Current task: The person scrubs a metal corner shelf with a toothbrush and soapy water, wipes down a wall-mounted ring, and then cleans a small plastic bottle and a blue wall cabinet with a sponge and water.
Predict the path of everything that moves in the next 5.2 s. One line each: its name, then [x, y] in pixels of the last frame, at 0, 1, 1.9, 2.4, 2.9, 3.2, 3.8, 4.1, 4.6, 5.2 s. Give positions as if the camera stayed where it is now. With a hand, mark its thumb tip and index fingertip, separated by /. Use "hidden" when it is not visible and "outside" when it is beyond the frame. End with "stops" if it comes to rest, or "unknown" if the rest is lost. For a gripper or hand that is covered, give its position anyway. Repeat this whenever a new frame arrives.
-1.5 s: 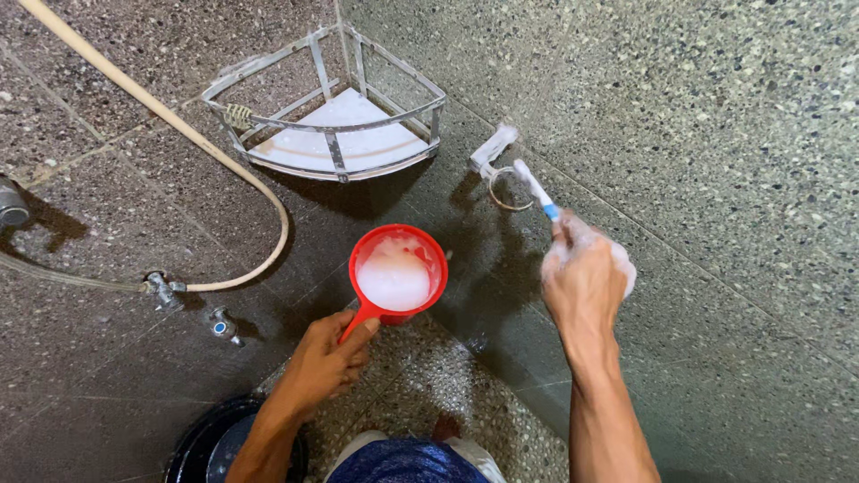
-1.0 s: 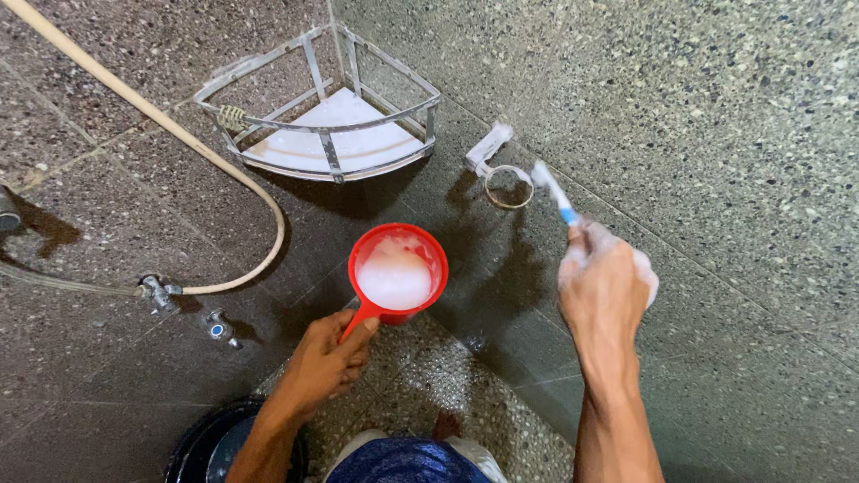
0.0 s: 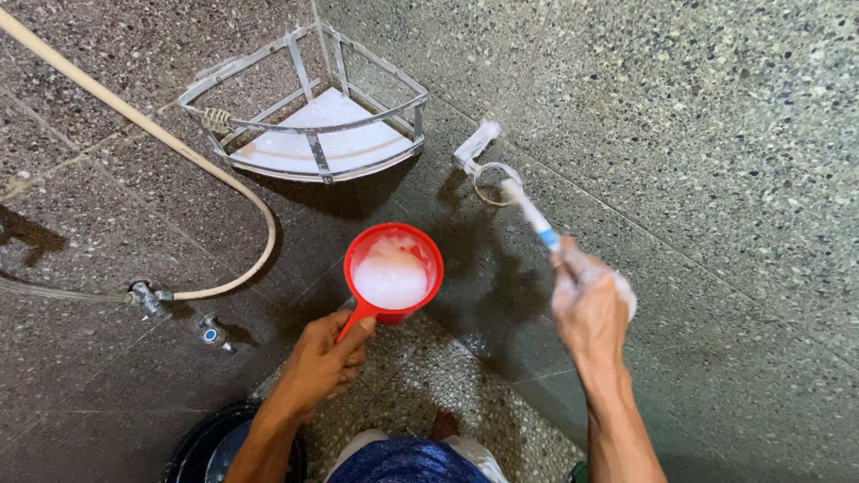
white and blue toothbrush: [537, 223] [557, 239] [489, 228] [567, 256] [596, 246] [513, 205] [502, 184] [496, 192] [494, 191] [509, 165]
right hand: [556, 260]/[554, 246] [550, 266]/[551, 252] [499, 263]/[501, 242] [573, 295]/[575, 277] [595, 281]/[597, 268] [540, 238]/[539, 227] [535, 203]/[537, 203] [526, 214]/[532, 213] [534, 202]/[542, 201] [543, 181]/[543, 175]

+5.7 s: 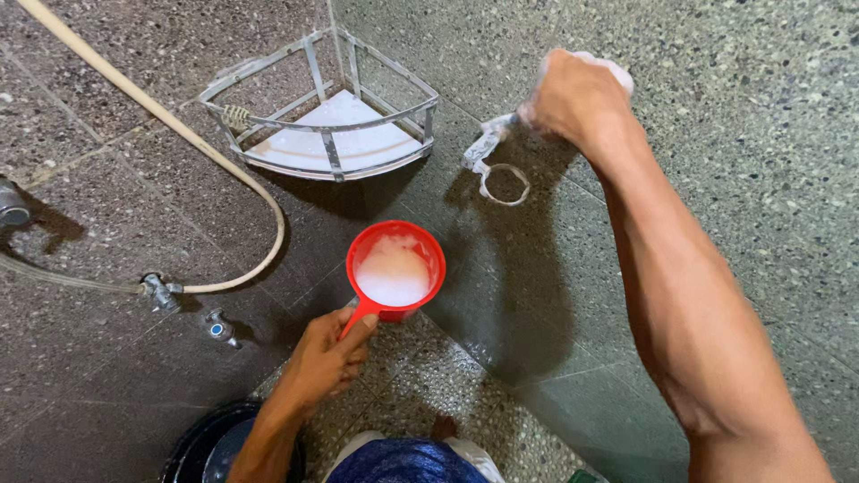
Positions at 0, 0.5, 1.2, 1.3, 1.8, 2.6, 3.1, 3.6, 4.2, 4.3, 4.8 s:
red plastic dipper: [396, 268] [381, 275] [352, 295] [343, 299] [266, 350] outside outside outside outside outside outside
white and blue toothbrush: [514, 119] [504, 152] [420, 301] [411, 316] [362, 329] hidden hidden hidden outside outside outside
left hand: [374, 319]/[372, 331] [362, 329]/[371, 332] [331, 356]/[327, 376] [322, 361]/[325, 378] [265, 417]/[266, 439] outside outside outside outside outside outside
right hand: [529, 115]/[540, 121] [513, 137]/[531, 129] [364, 322]/[363, 322] [355, 328]/[356, 325] [285, 365]/[285, 353] outside outside outside outside outside outside

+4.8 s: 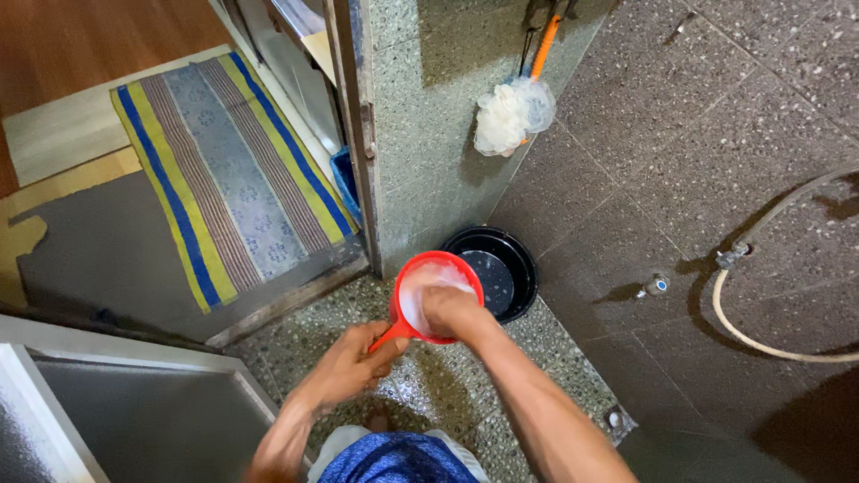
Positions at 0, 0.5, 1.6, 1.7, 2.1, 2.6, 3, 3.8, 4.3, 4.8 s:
red plastic dipper: [436, 295] [466, 315] [503, 329] [508, 330] [516, 346] [510, 343] [505, 344] [304, 279] [189, 237] [157, 156]
white and blue toothbrush: [503, 330] [505, 334] hidden hidden [547, 389] [554, 359] [533, 363] [410, 173] [396, 151] [396, 151]
left hand: [408, 343]/[399, 356] [433, 362]/[419, 373] [472, 374]/[462, 384] [474, 377]/[466, 385] [480, 387]/[462, 398] [474, 383]/[456, 397] [466, 386]/[453, 394] [268, 325]/[268, 338] [180, 285]/[192, 303] [149, 186]/[166, 199]
right hand: [429, 319]/[432, 314] [443, 325]/[447, 322] [490, 332]/[489, 326] [486, 337]/[486, 332] [481, 336]/[486, 328] [493, 335]/[497, 324] [472, 343]/[473, 344] [318, 271]/[318, 268] [215, 230]/[225, 238] [193, 152]/[220, 153]

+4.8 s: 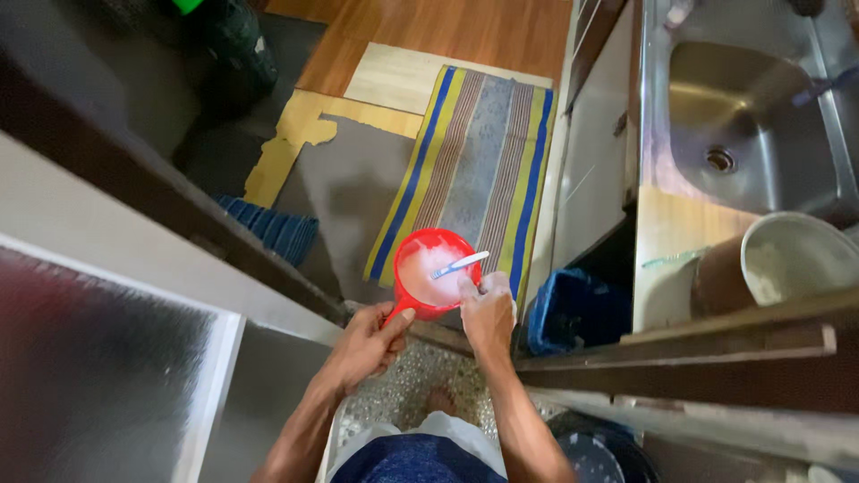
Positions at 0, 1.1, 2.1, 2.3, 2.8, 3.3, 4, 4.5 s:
red plastic dipper: [436, 272] outside outside outside outside outside [713, 15] outside
small clear plastic bottle: [678, 13] [678, 13] [678, 13] [678, 13] [678, 13] [678, 13] [657, 3] [667, 18]
left hand: [411, 314]/[414, 327] [475, 98]/[466, 107] [568, 3]/[558, 11] outside/[577, 4] outside outside outside outside
right hand: [464, 278]/[483, 289] [518, 100]/[510, 109] [606, 8]/[598, 17] [620, 4]/[614, 16] outside/[650, 4] [684, 21]/[681, 26] [660, 87]/[659, 99] outside/[697, 4]

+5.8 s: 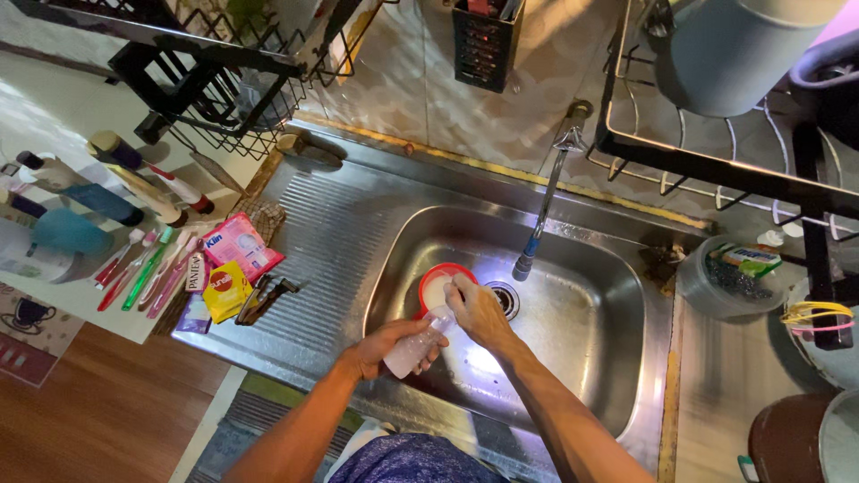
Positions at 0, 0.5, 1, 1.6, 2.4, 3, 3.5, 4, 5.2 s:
small clear plastic bottle: [416, 345] [405, 345] [403, 337] [419, 313] [425, 325] [426, 318] [467, 314] [485, 301] [486, 298]
chrome faucet handle: [570, 140] [570, 140] [570, 140] [570, 140] [570, 140] [537, 135] [531, 132] [523, 138] [509, 135]
left hand: [426, 321]/[442, 344] [411, 320]/[431, 348] [408, 317]/[426, 339] [421, 296]/[433, 299] [426, 300]/[438, 305] [423, 296]/[431, 304] [475, 320]/[469, 291] [489, 312]/[488, 268] [488, 314]/[482, 275]
right hand: [448, 286]/[454, 295] [442, 302]/[447, 306] [445, 295]/[444, 284] [462, 288]/[466, 278] [500, 214]/[487, 233] [550, 138]/[523, 155] [543, 126]/[508, 138] [535, 121]/[515, 141] [521, 246]/[510, 256]

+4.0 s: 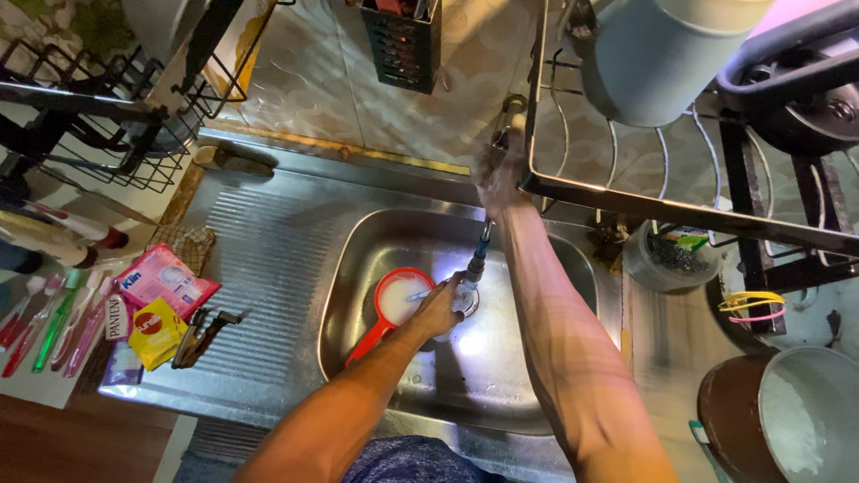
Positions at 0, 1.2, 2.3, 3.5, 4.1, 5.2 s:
small clear plastic bottle: [458, 305] [458, 300] [459, 307] [461, 304] [462, 298] [448, 339]
chrome faucet handle: [502, 140] [490, 136] [490, 136] [490, 136] [498, 138] [538, 146]
left hand: [463, 316]/[463, 271] [462, 319]/[456, 278] [469, 321]/[461, 290] [473, 317]/[460, 286] [473, 315]/[463, 289] [463, 357]/[456, 316]
right hand: [517, 123]/[496, 143] [497, 250]/[486, 259] [493, 296]/[487, 302] [510, 232]/[497, 247] [498, 131]/[506, 142] [503, 325]/[505, 335]

